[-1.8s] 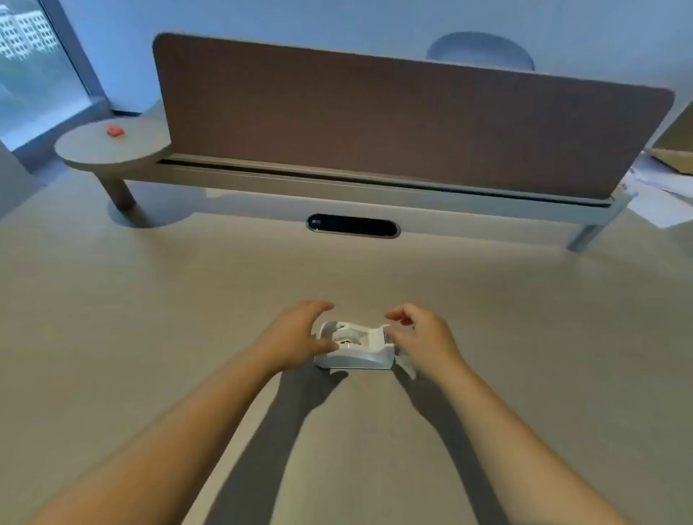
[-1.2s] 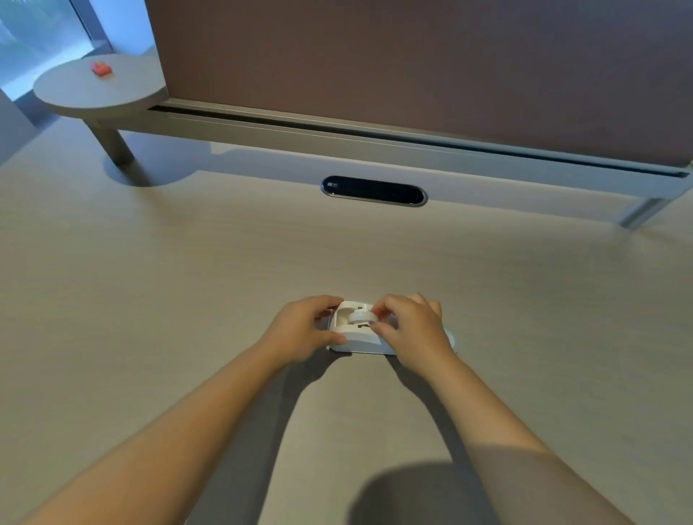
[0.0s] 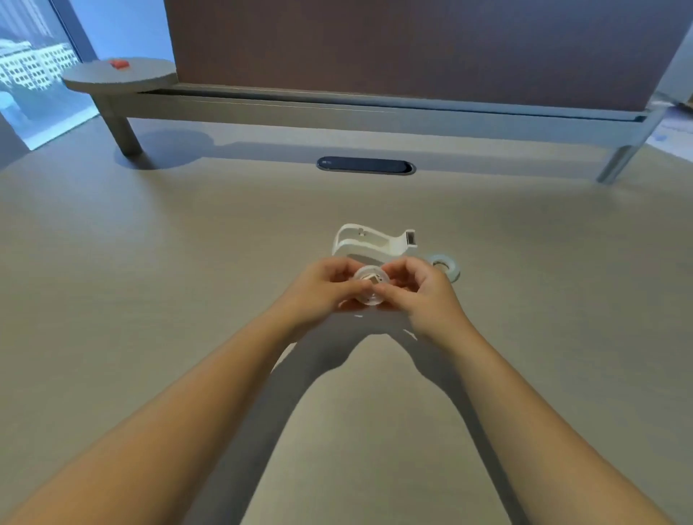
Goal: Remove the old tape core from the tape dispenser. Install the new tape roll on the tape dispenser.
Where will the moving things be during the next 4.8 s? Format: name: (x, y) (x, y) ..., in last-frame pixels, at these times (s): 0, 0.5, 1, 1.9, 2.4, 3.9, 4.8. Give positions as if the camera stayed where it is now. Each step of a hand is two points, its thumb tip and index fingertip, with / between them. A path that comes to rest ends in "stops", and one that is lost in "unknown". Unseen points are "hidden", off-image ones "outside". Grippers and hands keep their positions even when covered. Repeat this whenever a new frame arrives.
empty white tape core ring: (370, 286) (382, 325) (430, 314) stops
small white plastic spindle: (372, 284) (382, 335) (403, 294) (411, 284) (414, 306) (407, 301) (411, 311)
full translucent tape roll: (444, 267) (444, 267) (444, 267) (465, 272) (411, 297) (401, 297) (421, 303)
left hand: (374, 283)/(382, 278) (383, 315)/(395, 312) (402, 280)/(402, 287) (406, 274)/(413, 279) (408, 290)/(414, 291) (399, 285)/(408, 277) (408, 286)/(426, 281)
right hand: (366, 281)/(374, 276) (383, 307)/(376, 293) (430, 298)/(432, 299) (446, 287)/(475, 253) (399, 311)/(409, 266) (407, 301)/(402, 285) (407, 293)/(415, 294)

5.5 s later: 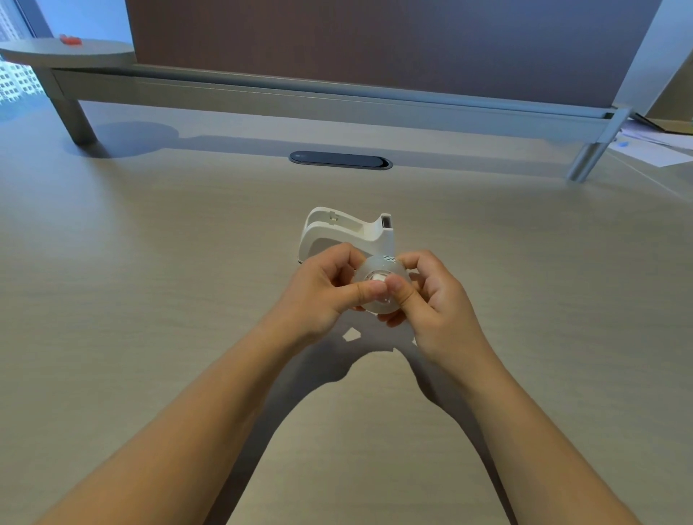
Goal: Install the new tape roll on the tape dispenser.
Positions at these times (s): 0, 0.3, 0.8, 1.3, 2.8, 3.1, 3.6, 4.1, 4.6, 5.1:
small white plastic spindle: (380, 285) (380, 285) (377, 290) hidden hidden (332, 223) stops
full translucent tape roll: (381, 284) (383, 285) (377, 284) (355, 261) (341, 220) (334, 221) (342, 219) (335, 220) stops
left hand: (387, 280)/(378, 278) (387, 280)/(375, 282) (376, 283)/(362, 286) (359, 260)/(360, 252) (338, 210)/(334, 207) (330, 203)/(332, 213) (338, 202)/(335, 210) (326, 219)/(325, 205) (328, 230)/(325, 206) (329, 229)/(324, 206)
right hand: (382, 270)/(382, 272) (382, 268)/(383, 271) (376, 275)/(378, 272) (347, 262)/(353, 240) (346, 236)/(353, 211) (345, 238)/(353, 214) (347, 211)/(351, 205) (335, 198)/(329, 207) (361, 203)/(361, 217) (355, 203)/(370, 203)

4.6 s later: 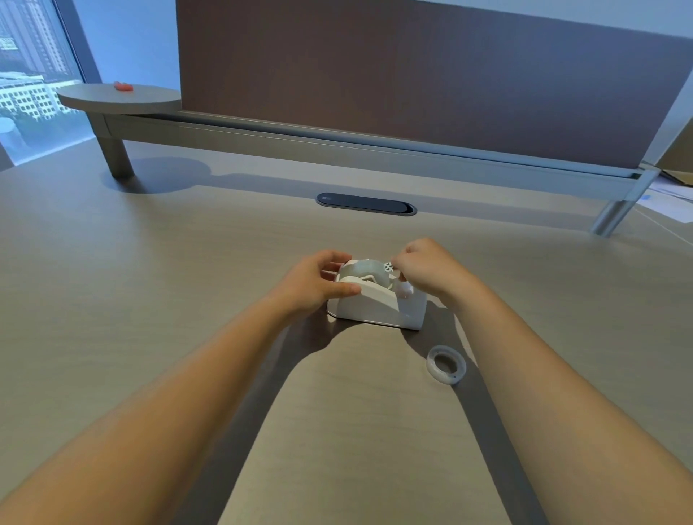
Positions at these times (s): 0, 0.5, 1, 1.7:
right hand: (394, 259)/(393, 274) (387, 259)/(404, 262) (419, 274)/(434, 272) (417, 295)/(428, 298)

